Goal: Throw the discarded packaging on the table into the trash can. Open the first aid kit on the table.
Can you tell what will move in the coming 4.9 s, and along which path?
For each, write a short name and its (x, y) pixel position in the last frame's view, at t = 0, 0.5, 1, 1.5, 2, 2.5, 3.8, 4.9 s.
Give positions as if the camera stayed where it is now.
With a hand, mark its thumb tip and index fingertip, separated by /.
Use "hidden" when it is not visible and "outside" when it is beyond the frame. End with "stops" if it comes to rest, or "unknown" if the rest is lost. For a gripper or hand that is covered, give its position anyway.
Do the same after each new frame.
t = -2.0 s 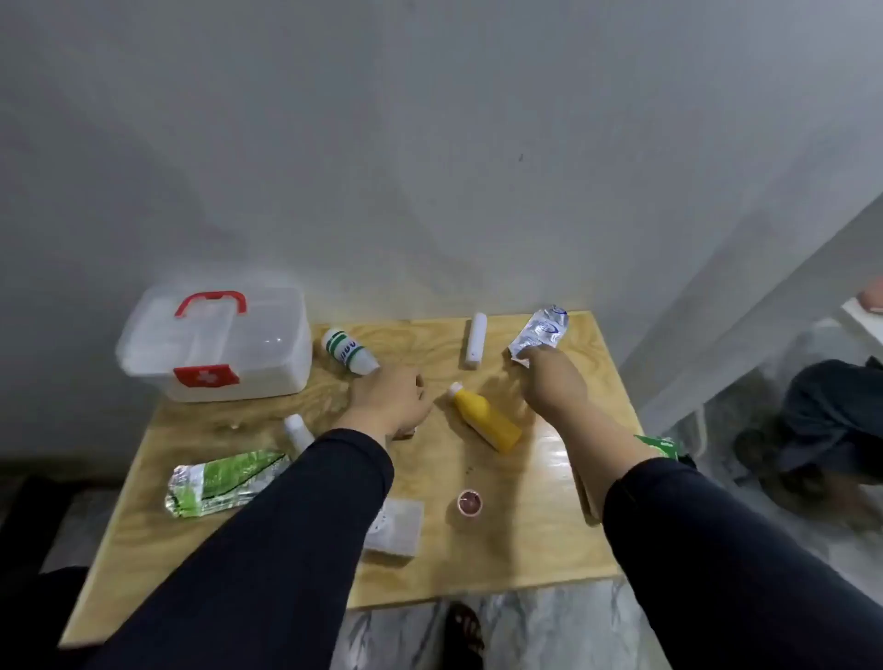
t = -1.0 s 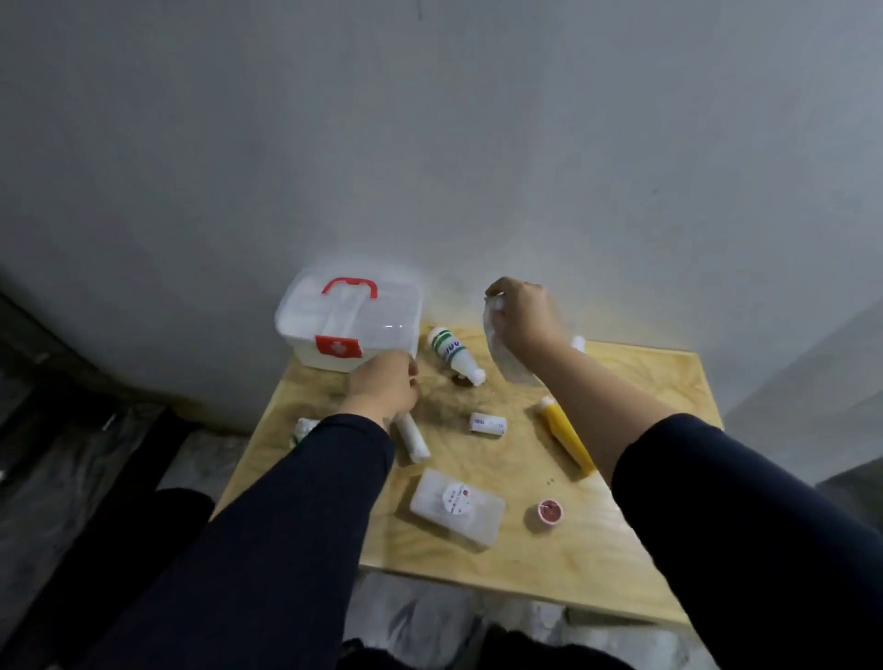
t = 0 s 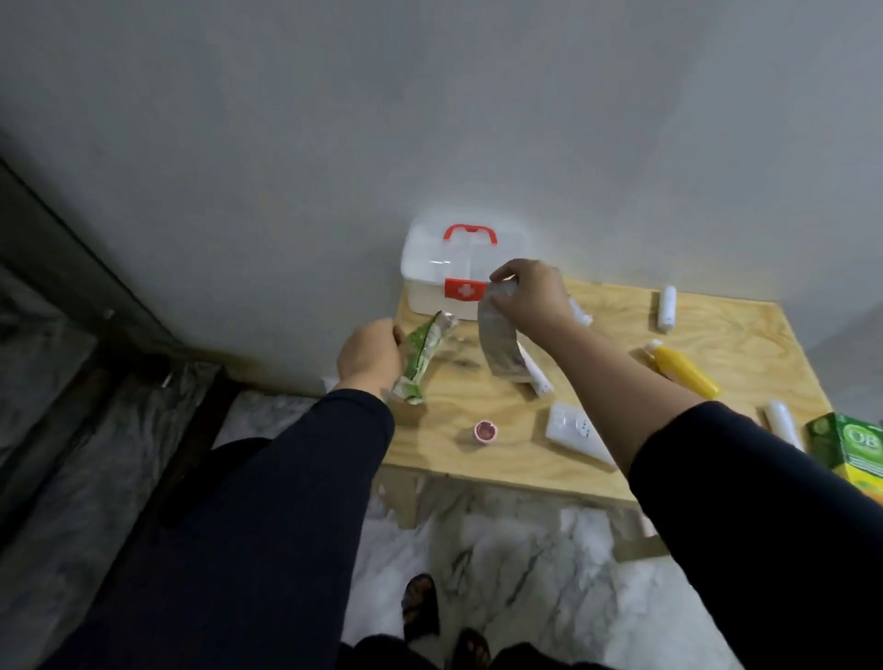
silver foil wrapper: (499, 336) (258, 442) (204, 512) hidden hidden hidden hidden hidden
green foil wrapper: (421, 355) (220, 453) (191, 520) hidden hidden hidden hidden hidden
left hand: (396, 341)/(400, 344) (178, 463)/(179, 465) (155, 522)/(156, 529) (189, 530)/(192, 527) (185, 434)/(193, 421) (358, 308)/(373, 279) (440, 277)/(454, 224) (448, 146)/(453, 152)
right hand: (497, 288)/(488, 279) (247, 390)/(246, 383) (208, 474)/(206, 470) (225, 503)/(226, 492) (220, 415)/(222, 399) (421, 321)/(420, 287) (477, 307)/(474, 276) (490, 289)/(526, 270)

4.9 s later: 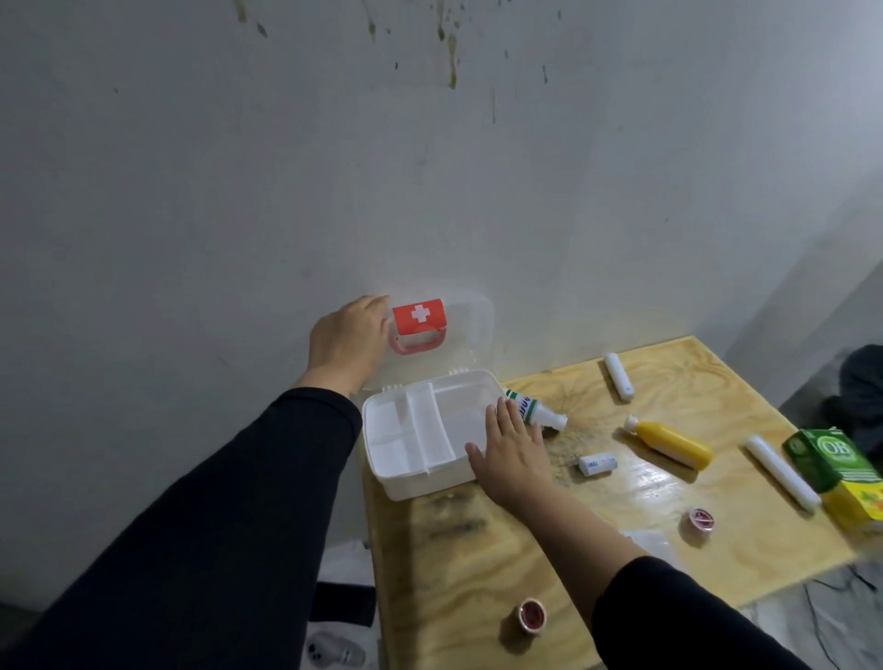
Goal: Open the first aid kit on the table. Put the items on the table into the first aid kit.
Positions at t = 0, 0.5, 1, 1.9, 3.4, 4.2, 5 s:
green and yellow medicine box: (839, 477) (839, 477) (839, 477) outside (754, 414) (481, 419) (461, 434)
left hand: (377, 313)/(381, 313) (393, 344)/(385, 294) (401, 340)/(393, 287) (696, 490)/(682, 464) (675, 537)/(650, 493) (451, 456)/(385, 415) (437, 470)/(370, 432)
right hand: (469, 438)/(493, 399) (469, 443)/(494, 403) (478, 442)/(498, 397) (828, 502)/(842, 508) (762, 449)/(757, 400) (487, 422)/(479, 386) (465, 426)/(456, 414)

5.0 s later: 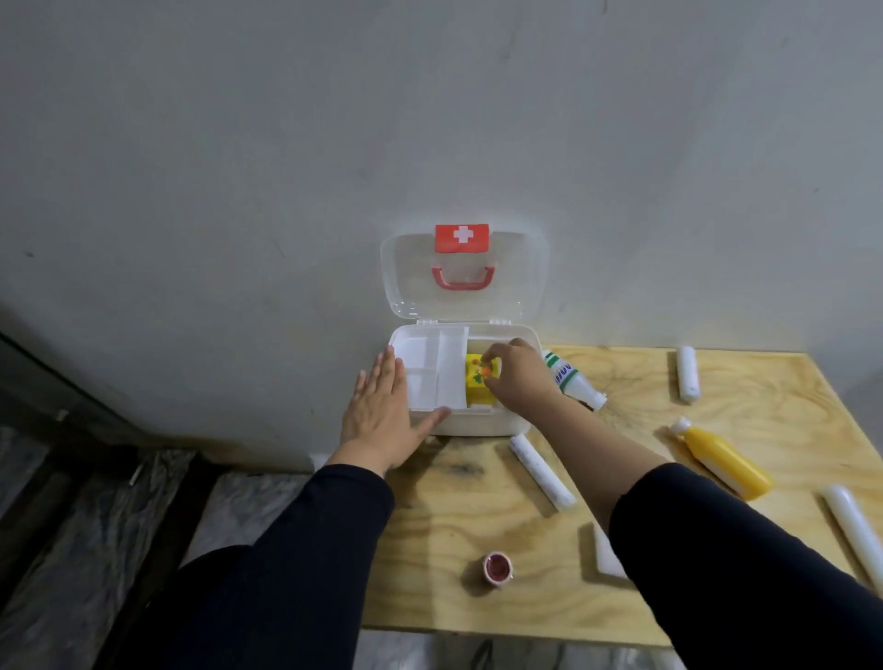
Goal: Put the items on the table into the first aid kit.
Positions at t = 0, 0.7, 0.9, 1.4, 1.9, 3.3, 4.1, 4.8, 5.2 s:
clear plastic case: (608, 553) (623, 544) (619, 538) (559, 367) (479, 358) (483, 366) stops
yellow bottle: (723, 460) (723, 460) (723, 460) (723, 460) (723, 460) (698, 441) (563, 327) (509, 343) (512, 354)
left hand: (445, 404)/(393, 351) (451, 401)/(399, 349) (450, 399)/(397, 346) (453, 401)/(395, 345) (454, 400)/(393, 341) (652, 424)/(637, 413) (517, 375)/(495, 341) (493, 391)/(455, 348) (492, 391)/(454, 346)
right hand: (488, 372)/(484, 358) (640, 579)/(618, 513) (641, 568)/(623, 505) (573, 393)/(575, 343) (486, 369)/(482, 350) (705, 440)/(722, 457) (565, 330)/(570, 301) (516, 342)/(512, 320) (528, 319)/(534, 305)

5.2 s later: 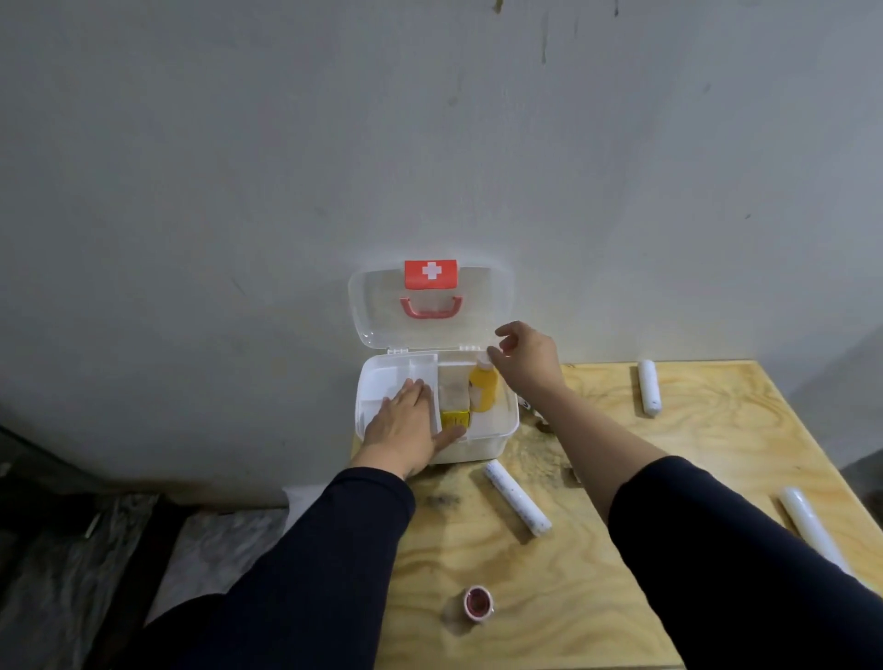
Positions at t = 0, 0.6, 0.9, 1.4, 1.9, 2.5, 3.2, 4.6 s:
white bottle with green label: hidden (538, 397) (539, 382) (530, 345) (489, 405) stops
long white bandage roll: (815, 531) (815, 531) (815, 531) (815, 531) (815, 531) (815, 531) (798, 493) (573, 315)
medium white bandage roll: (648, 385) (648, 385) (648, 385) (648, 385) (648, 385) (648, 385) (648, 385) (589, 314)
left hand: (463, 421)/(424, 376) (462, 425)/(426, 375) (462, 425)/(425, 375) (462, 425)/(424, 386) (463, 422)/(426, 377) (542, 356)/(529, 326) (681, 434)/(665, 414) (542, 368)/(529, 337)
right hand: (494, 347)/(501, 331) (572, 418)/(570, 402) (559, 381)/(560, 363) (548, 314)/(554, 291) (493, 385)/(491, 362) (569, 404)/(573, 383) (806, 497)/(778, 476) (566, 320)/(581, 311)

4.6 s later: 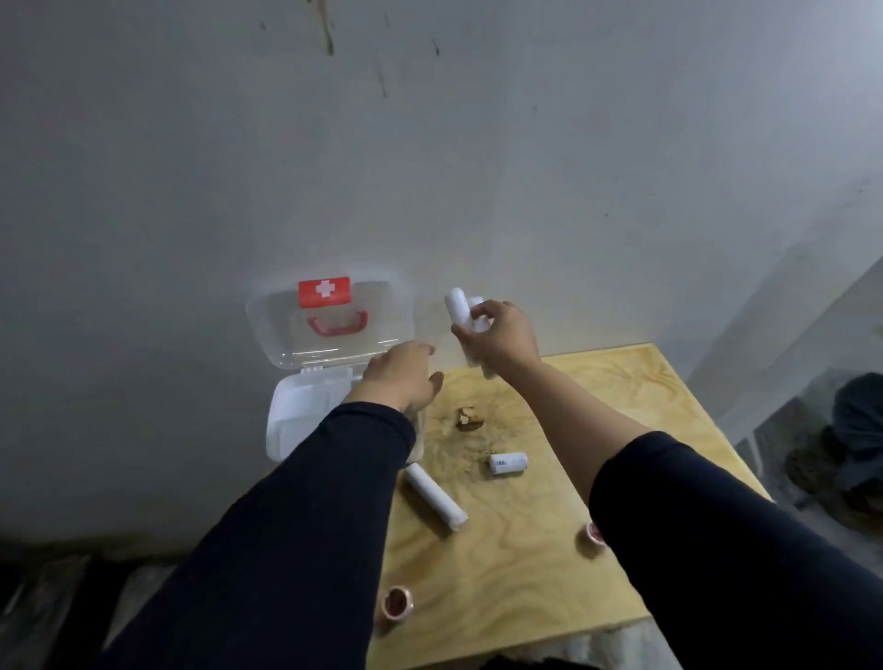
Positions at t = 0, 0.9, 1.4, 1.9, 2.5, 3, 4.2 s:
long white bandage roll: (461, 318) (356, 414) stops
medium white bandage roll: (479, 315) (413, 391) (377, 433) stops
long printed bandage roll: (435, 496) (435, 496) (435, 496) (423, 488) (429, 383) (337, 386) (331, 412)
small white bandage roll: (508, 463) (508, 463) hidden hidden (450, 387) hidden (298, 429)
left hand: (441, 369)/(430, 342) (336, 443)/(302, 403) (334, 442)/(303, 404) (336, 444)/(303, 404) (336, 442)/(303, 402) (331, 447)/(272, 396) (456, 450)/(444, 428)
right hand: (454, 322)/(472, 313) (357, 421)/(370, 399) (498, 459)/(478, 448) (421, 473)/(430, 456) (421, 375)/(441, 388) (324, 394)/(351, 395) (506, 451)/(503, 429)

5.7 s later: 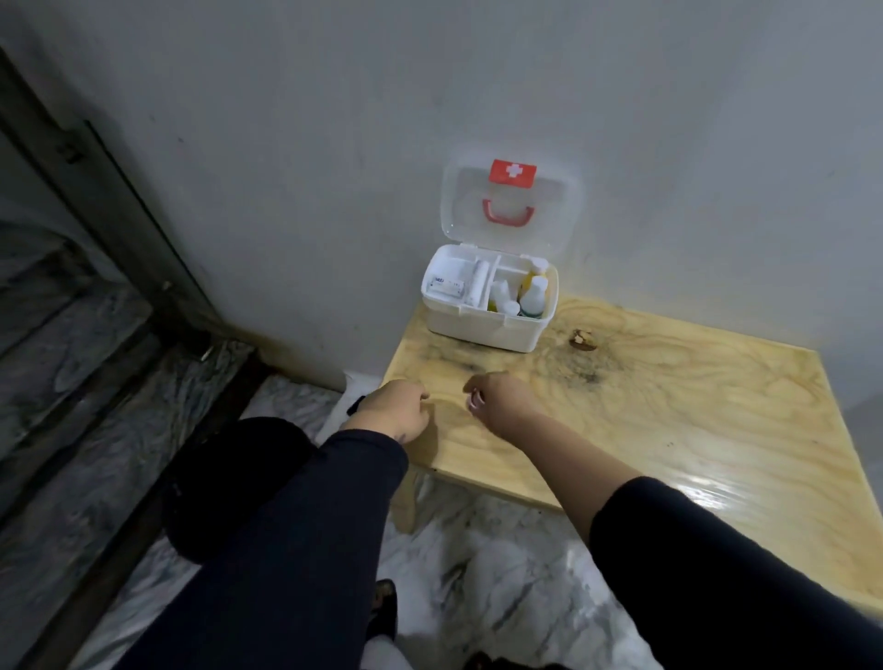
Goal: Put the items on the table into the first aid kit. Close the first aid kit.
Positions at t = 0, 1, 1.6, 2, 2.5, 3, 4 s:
red and white tape roll: (476, 402) (446, 258) (442, 253) (442, 253) (442, 253) hidden hidden
left hand: (423, 410)/(424, 391) (462, 314)/(455, 283) (454, 311)/(452, 273) (461, 280)/(444, 249) (460, 169)/(451, 160) (450, 258)/(444, 239) (474, 282)/(473, 235)
right hand: (474, 397)/(465, 389) (450, 250)/(458, 237) (461, 261)/(461, 252) (491, 234)/(490, 222) (526, 194)/(532, 169) (513, 324)/(509, 288) (499, 293)/(515, 255)

